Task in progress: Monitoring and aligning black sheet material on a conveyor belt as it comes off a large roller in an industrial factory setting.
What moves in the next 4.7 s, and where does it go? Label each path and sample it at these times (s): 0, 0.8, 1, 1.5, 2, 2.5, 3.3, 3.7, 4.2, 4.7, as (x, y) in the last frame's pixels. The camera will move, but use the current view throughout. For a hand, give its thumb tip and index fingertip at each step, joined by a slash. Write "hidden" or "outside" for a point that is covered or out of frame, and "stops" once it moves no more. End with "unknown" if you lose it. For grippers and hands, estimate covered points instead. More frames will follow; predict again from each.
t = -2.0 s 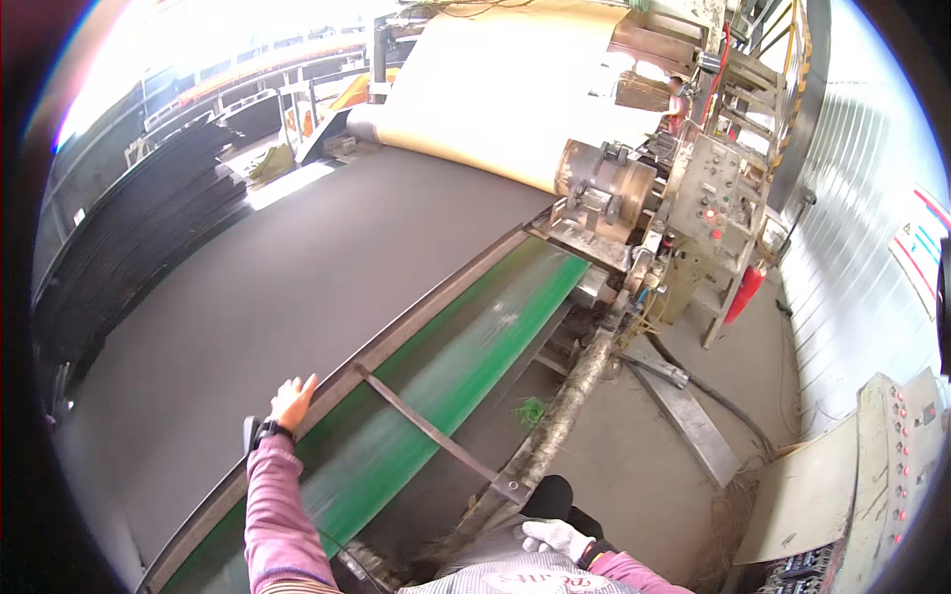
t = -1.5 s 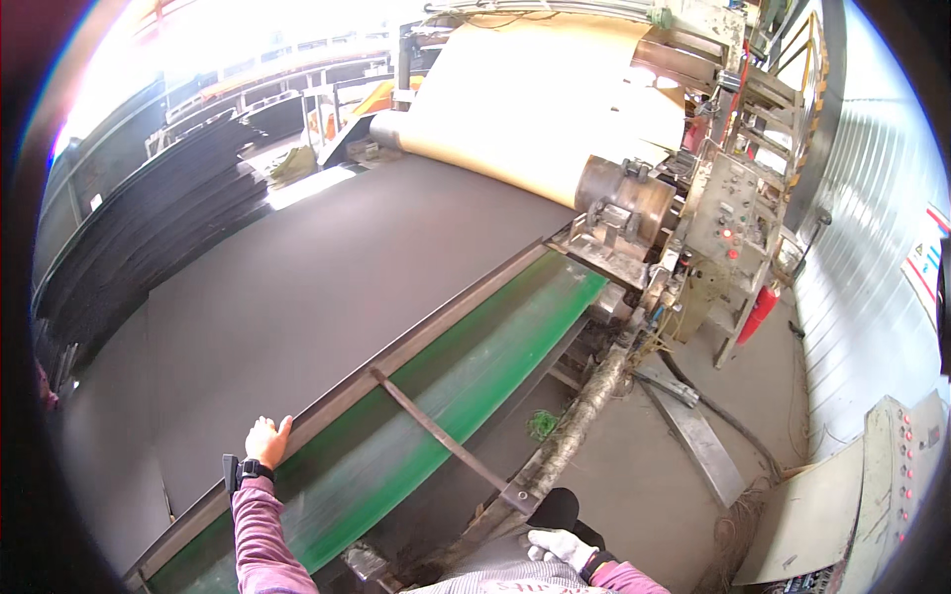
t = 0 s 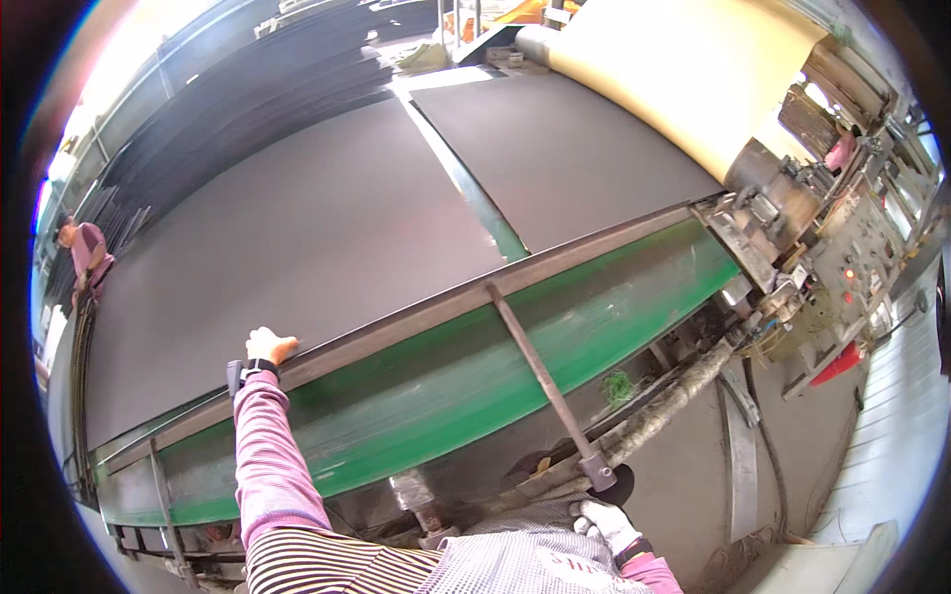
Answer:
large black sheet: (282, 260) (390, 213) (407, 197) (509, 177) (485, 197) (542, 194) (576, 161) stops
large black sheet: hidden hidden hidden hidden hidden hidden hidden (218, 296) (298, 251) (368, 222)
left hand: (293, 342)/(267, 334) (291, 317)/(289, 320) (276, 337)/(270, 352) (420, 292)/(396, 305) (381, 292)/(370, 300) (344, 308)/(330, 324) (470, 285)/(438, 287) (395, 285)/(384, 277) (272, 344)/(262, 357) (297, 325)/(294, 328)
right hand: (586, 504)/(573, 509) (587, 505)/(574, 509) (581, 504)/(568, 507) (605, 511)/(593, 516) outside outside (570, 509)/(566, 516) (583, 507)/(575, 511) (580, 504)/(570, 509) (578, 503)/(568, 506)

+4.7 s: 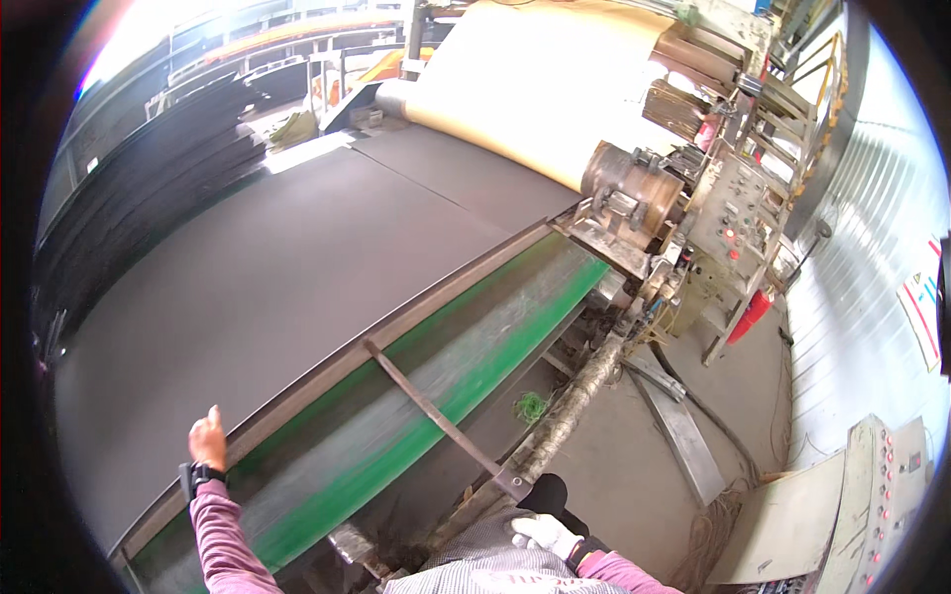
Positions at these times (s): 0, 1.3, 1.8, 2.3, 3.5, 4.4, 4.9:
large black sheet: (253, 304) (336, 252) (352, 242) (367, 239) (440, 196) (440, 196) hidden
large black sheet: hidden (73, 447) (73, 447) (73, 447) (210, 336) (307, 260) (316, 255)
left hand: (218, 413)/(216, 416) (245, 399)/(241, 411) (251, 380)/(250, 383) (291, 383)/(287, 375) (266, 382)/(259, 387) (293, 386)/(275, 397) (375, 321)/(367, 329)

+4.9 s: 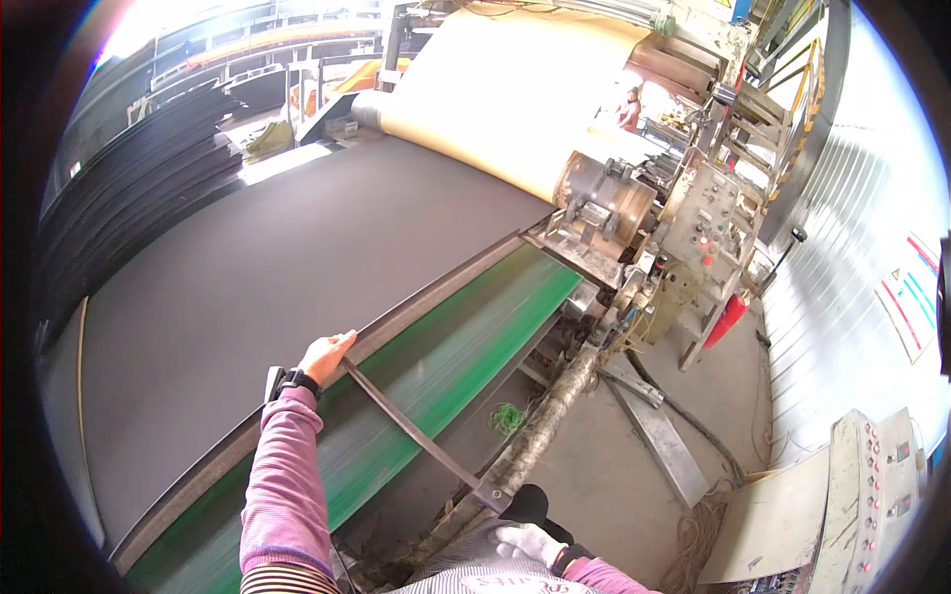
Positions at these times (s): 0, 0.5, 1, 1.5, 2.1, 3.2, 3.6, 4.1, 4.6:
large black sheet: (282, 275) (301, 278) (313, 275) (327, 263) (451, 180) (451, 180) (451, 180) hidden hidden
large black sheet: (62, 408) (62, 408) (62, 408) (62, 408) (146, 376) (248, 300) (268, 292) (275, 284) (282, 292)
left hand: (345, 338)/(337, 346) (217, 425)/(214, 442) (235, 417)/(233, 404) (297, 382)/(282, 386) (199, 446)/(179, 444) (167, 456)/(166, 471) (247, 415)/(238, 428) (288, 377)/(290, 367) (247, 409)/(241, 415)

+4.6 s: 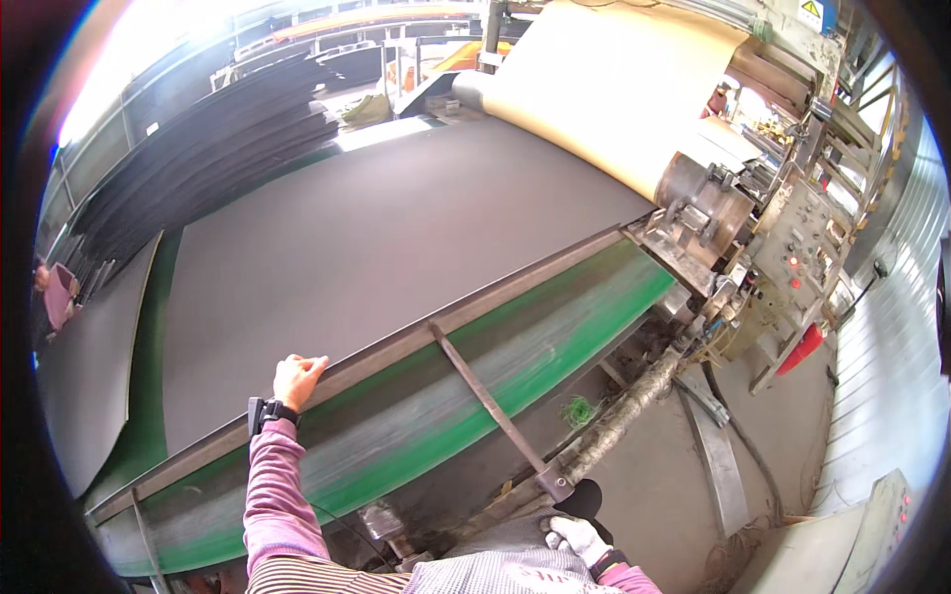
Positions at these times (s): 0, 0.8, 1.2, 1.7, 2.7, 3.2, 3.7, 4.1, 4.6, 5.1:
large black sheet: (379, 252) (427, 224) (440, 216) (440, 216) (440, 216) hidden hidden hidden hidden hidden
large black sheet: (92, 371) (92, 371) (189, 340) (235, 310) (355, 255) (392, 243) (391, 229) (399, 235) (431, 227) (564, 163)
left hand: (322, 361)/(313, 366) (406, 329)/(390, 336) (269, 377)/(249, 373) (325, 357)/(302, 354) (316, 370)/(301, 381) (439, 309)/(412, 319) (279, 373)/(277, 382) (328, 354)/(326, 346) (306, 371)/(307, 359) (404, 327)/(397, 312)

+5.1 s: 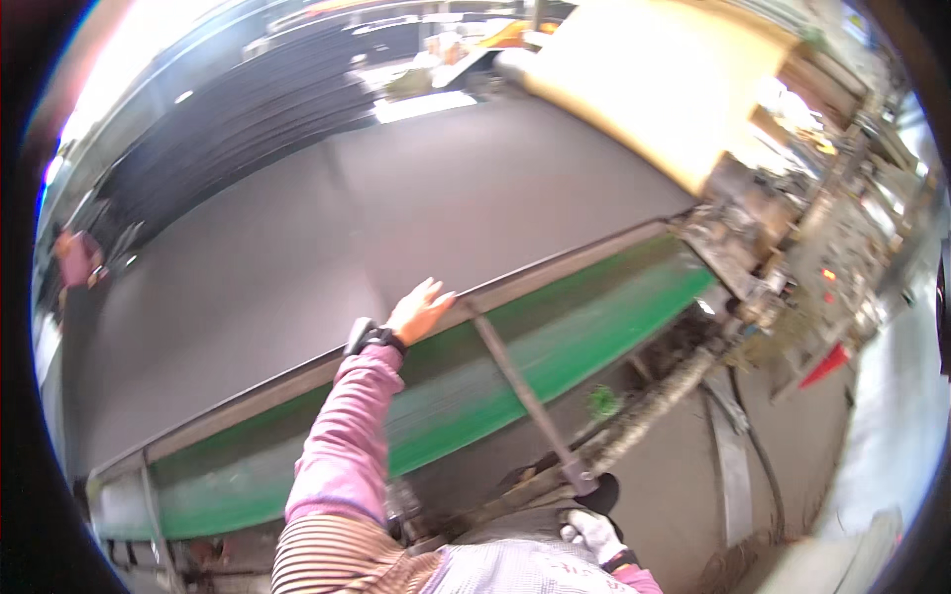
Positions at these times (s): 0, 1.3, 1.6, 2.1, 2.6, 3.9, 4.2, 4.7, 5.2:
large black sheet: (208, 297) (378, 235) (402, 219) (446, 209) (449, 209) (500, 193) stops
large black sheet: hidden hidden hidden (127, 324) (127, 324) (127, 324) (224, 295) (299, 263) (355, 232)
left hand: (444, 302)/(437, 286) (260, 343)/(254, 356) (288, 355)/(280, 365) (421, 310)/(396, 319) (320, 334)/(314, 346) (432, 302)/(420, 286) (286, 351)/(265, 343) (358, 323)/(333, 325) (244, 349)/(238, 362)

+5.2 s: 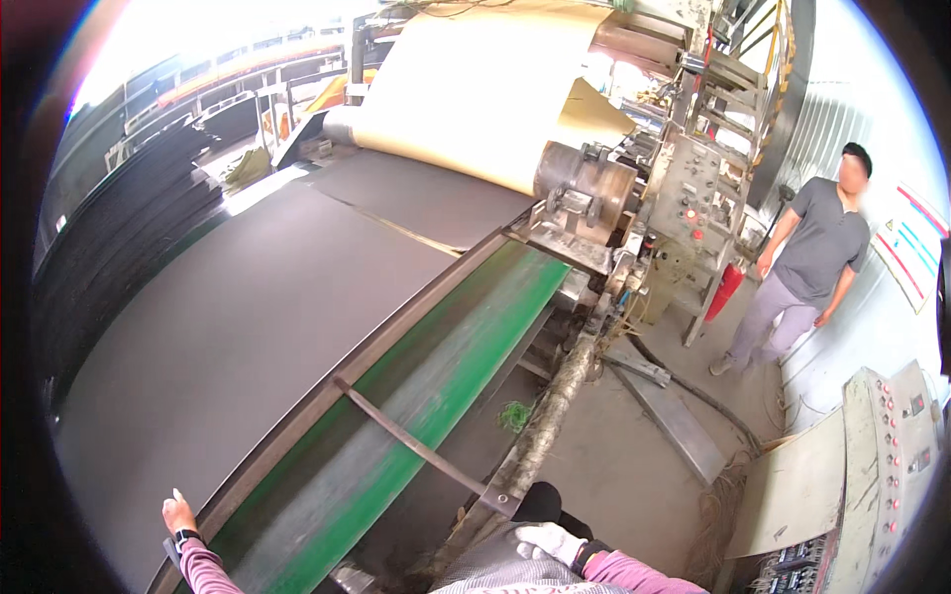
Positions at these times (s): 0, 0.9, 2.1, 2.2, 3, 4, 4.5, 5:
large black sheet: (223, 342) (268, 309) (313, 287) (316, 285) (438, 184) (438, 184) (438, 184) hidden
large black sheet: hidden hidden (110, 441) (110, 441) (151, 424) (228, 338) (263, 314) (283, 297)
left hand: (175, 483)/(176, 497) (327, 369)/(314, 383) (228, 471)/(228, 454) (234, 466)/(229, 452) (236, 430)/(216, 426) (178, 487)/(179, 504) (269, 430)/(255, 445) (336, 355)/(334, 364)

